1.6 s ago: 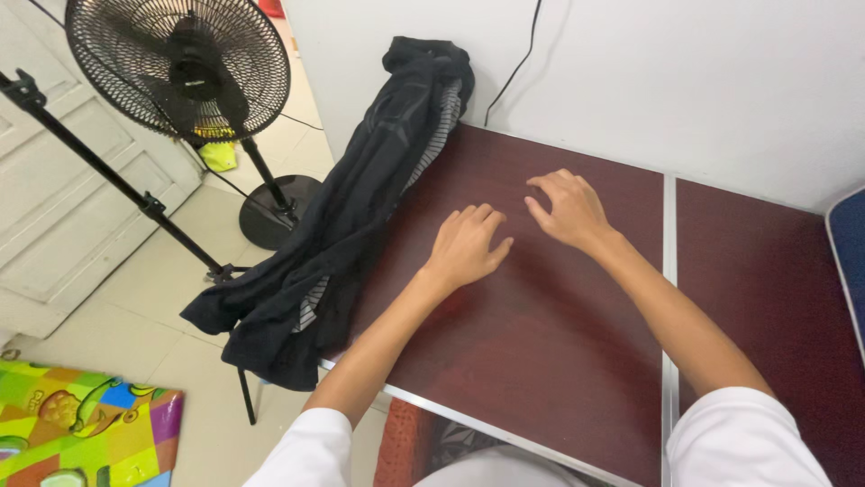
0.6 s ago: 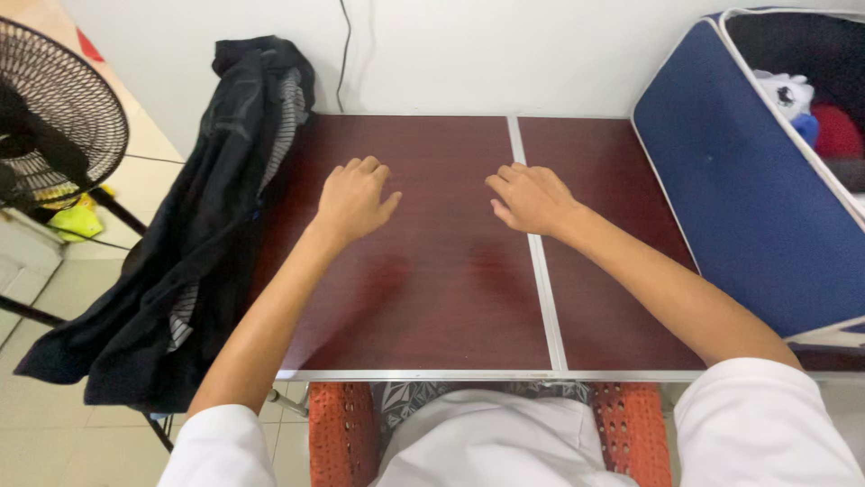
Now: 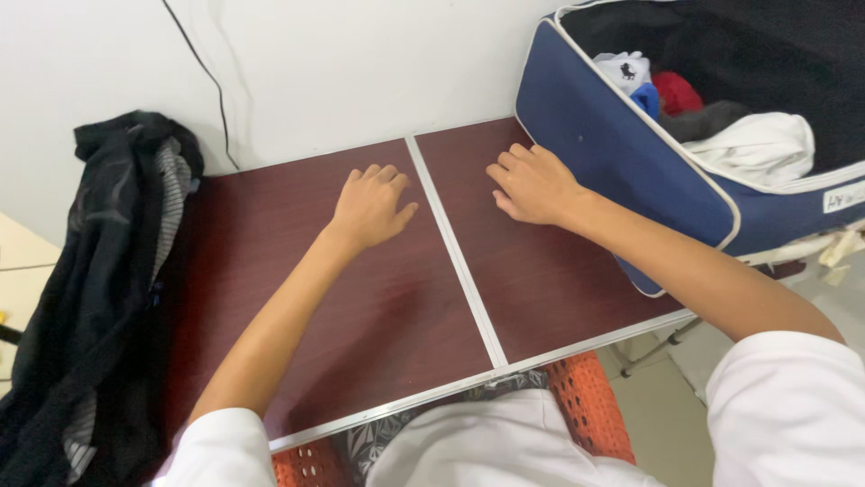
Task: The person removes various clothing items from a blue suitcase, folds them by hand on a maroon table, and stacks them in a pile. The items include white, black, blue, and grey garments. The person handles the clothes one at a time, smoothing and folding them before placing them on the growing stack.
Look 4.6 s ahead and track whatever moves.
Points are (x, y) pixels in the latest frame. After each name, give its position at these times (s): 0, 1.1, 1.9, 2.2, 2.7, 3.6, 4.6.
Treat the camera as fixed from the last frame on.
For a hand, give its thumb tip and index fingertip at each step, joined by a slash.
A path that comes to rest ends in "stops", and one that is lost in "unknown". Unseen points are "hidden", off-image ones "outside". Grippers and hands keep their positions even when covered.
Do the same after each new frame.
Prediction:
plain white garment: (757, 146) (757, 146) (788, 175) (792, 175) (835, 115) (848, 116) (803, 65)
left hand: (411, 208)/(398, 188) (590, 130)/(583, 116) (743, 169)/(727, 152) (735, 200)/(730, 152) (762, 111)/(759, 102) (790, 151)/(801, 68) (731, 40)/(735, 14)
right hand: (499, 196)/(498, 176) (730, 111)/(740, 95) (839, 205)/(802, 141) (818, 178)/(807, 142) outside outside/(836, 90) (792, 138)/(801, 105)

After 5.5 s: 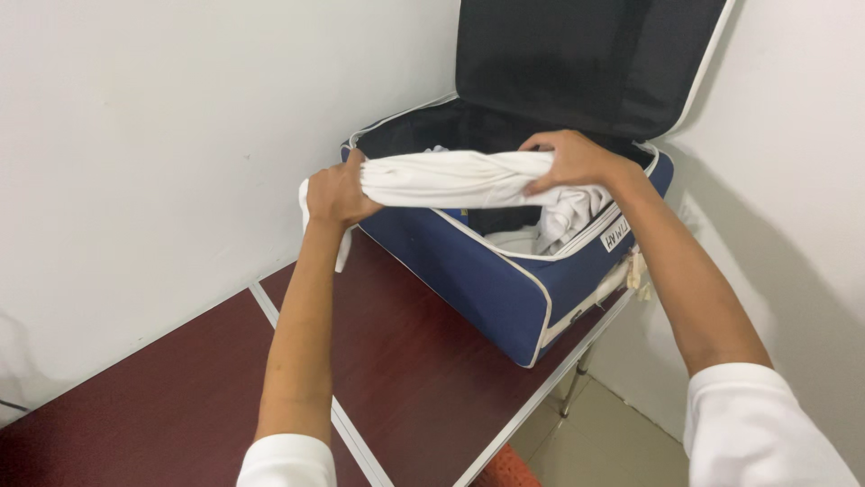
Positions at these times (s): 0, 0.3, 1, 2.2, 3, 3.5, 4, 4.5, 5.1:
plain white garment: (456, 179) (458, 189) (414, 188) (166, 369) (74, 478) outside outside outside outside
left hand: (395, 187)/(362, 167) (391, 206)/(359, 181) (307, 214)/(309, 208) outside outside outside outside outside outside
right hand: (533, 196)/(526, 158) (549, 213)/(532, 177) (491, 185)/(473, 169) (222, 313)/(185, 304) (119, 407)/(79, 395) (19, 459)/outside outside outside outside

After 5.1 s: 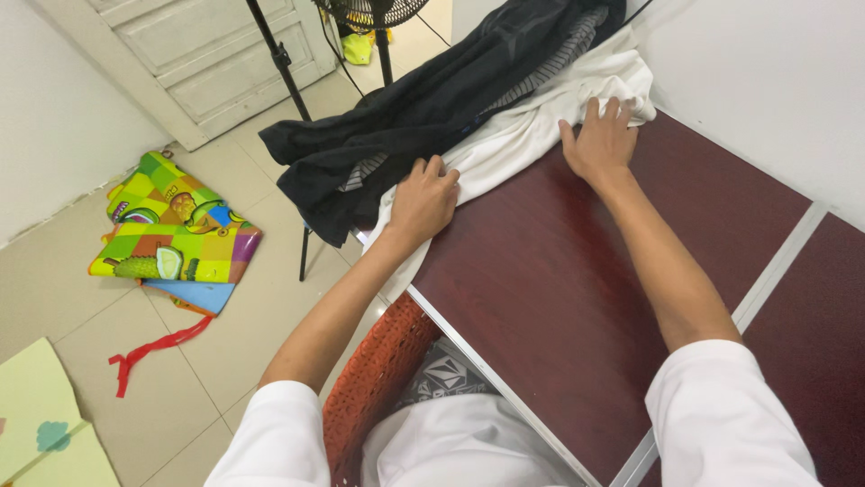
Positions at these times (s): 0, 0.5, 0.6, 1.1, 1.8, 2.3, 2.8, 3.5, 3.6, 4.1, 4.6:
left hand: (456, 191)/(454, 183) (509, 199)/(496, 189) (542, 204)/(529, 193) (687, 275)/(682, 252) (818, 364)/(819, 348) outside outside outside outside outside outside
right hand: (562, 125)/(597, 99) (610, 212)/(637, 200) (633, 232)/(660, 227) (773, 342)/(796, 335) outside outside outside outside outside outside outside

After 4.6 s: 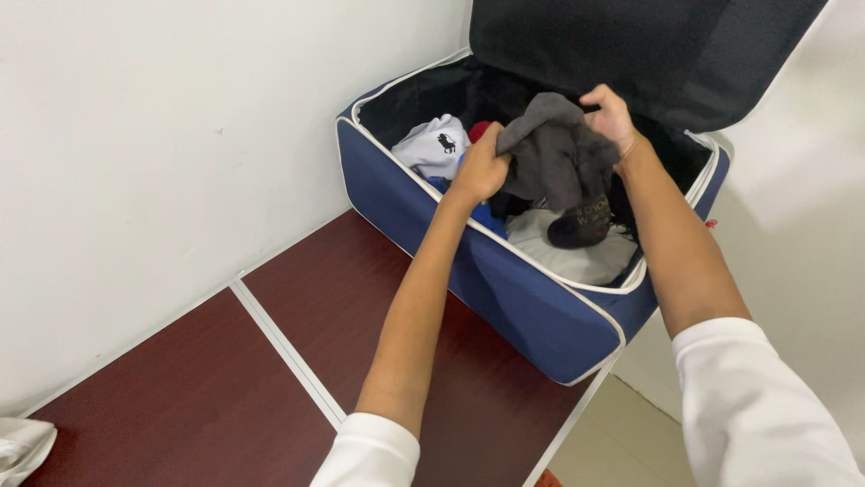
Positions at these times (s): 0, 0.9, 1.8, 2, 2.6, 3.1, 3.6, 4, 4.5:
dark grey garment: (557, 162) (559, 161) (481, 154) (411, 156) (406, 212) (312, 256) (226, 347) (165, 416) (137, 483)
left hand: (507, 156)/(502, 128) (544, 181)/(533, 157) (394, 98)/(406, 89) (274, 99)/(289, 91) (234, 310)/(240, 283) (95, 373)/(115, 332) outside outside outside
right hand: (585, 98)/(555, 123) (585, 117)/(591, 124) (534, 212)/(502, 208) (521, 224)/(513, 223) (545, 147)/(544, 163) (430, 196)/(426, 201) (369, 266)/(352, 260) (290, 311)/(292, 296) (245, 330)/(214, 317)

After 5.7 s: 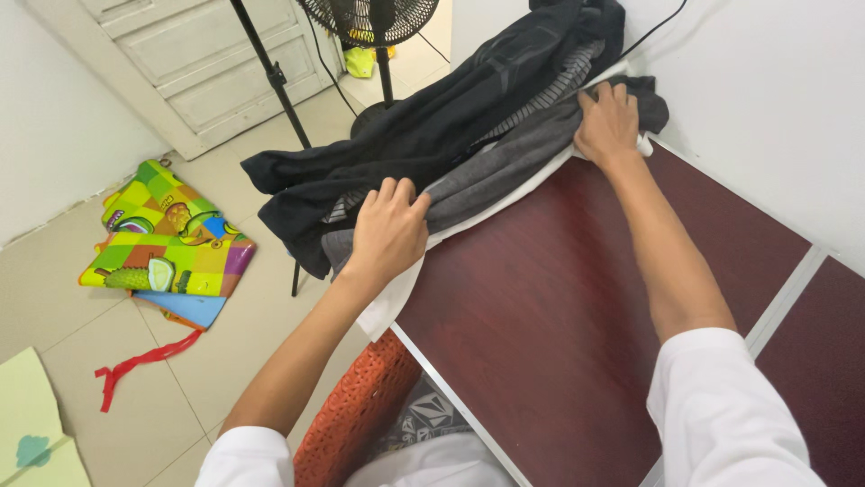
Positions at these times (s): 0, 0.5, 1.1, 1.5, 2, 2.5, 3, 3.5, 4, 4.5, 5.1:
dark grey garment: (500, 169) (491, 184) (495, 179) (496, 177) (519, 174) stops
left hand: (419, 223)/(421, 209) (450, 226)/(463, 196) (435, 213)/(450, 188) (454, 238)/(453, 194) (483, 237)/(460, 194) (546, 246)/(541, 222) (587, 244)/(603, 245) (685, 286)/(678, 287) (811, 372)/(829, 359) outside outside
right hand: (588, 116)/(582, 97) (508, 163)/(505, 154) (507, 149)/(509, 147) (507, 158)/(507, 151) (525, 191)/(530, 162) (610, 271)/(616, 246) (701, 332)/(708, 315) (816, 431)/(818, 408) outside outside outside

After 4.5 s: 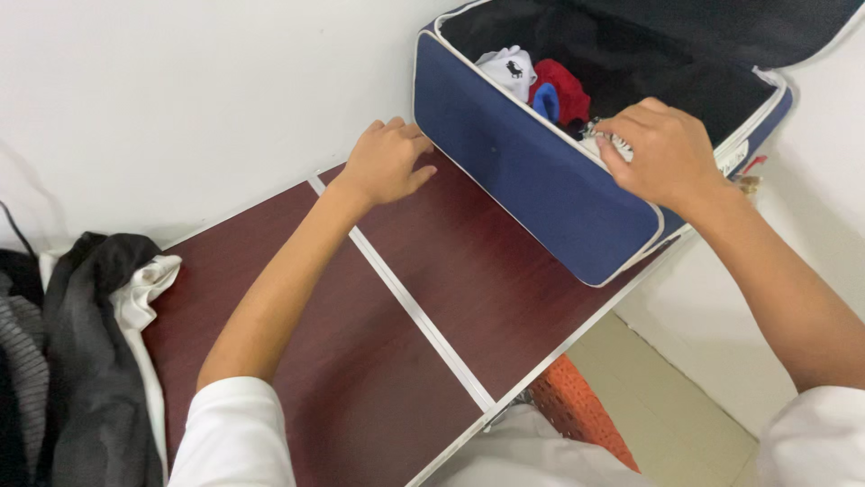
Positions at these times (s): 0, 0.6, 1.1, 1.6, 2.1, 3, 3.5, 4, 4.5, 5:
white shirt with black print: (604, 143) (604, 143) (604, 143) (611, 151) (605, 71) (595, 68) (605, 57) (610, 56) (592, 50) (601, 37)
left hand: (431, 171)/(426, 152) (556, 103)/(548, 93) (569, 125)/(564, 116) (564, 145)/(558, 137) (592, 117)/(563, 60) (590, 73)/(564, 66) (574, 66)/(565, 53) (570, 91)/(546, 61) (568, 72)/(565, 71) (562, 60)/(567, 51)
right hand: (601, 139)/(600, 130) (655, 110)/(657, 104) (612, 108)/(597, 93) (603, 148)/(588, 132) (614, 27)/(617, 20) (596, 76)/(588, 76) (609, 65)/(603, 62) (638, 50)/(624, 36) (584, 73)/(583, 49) (607, 93)/(601, 78)

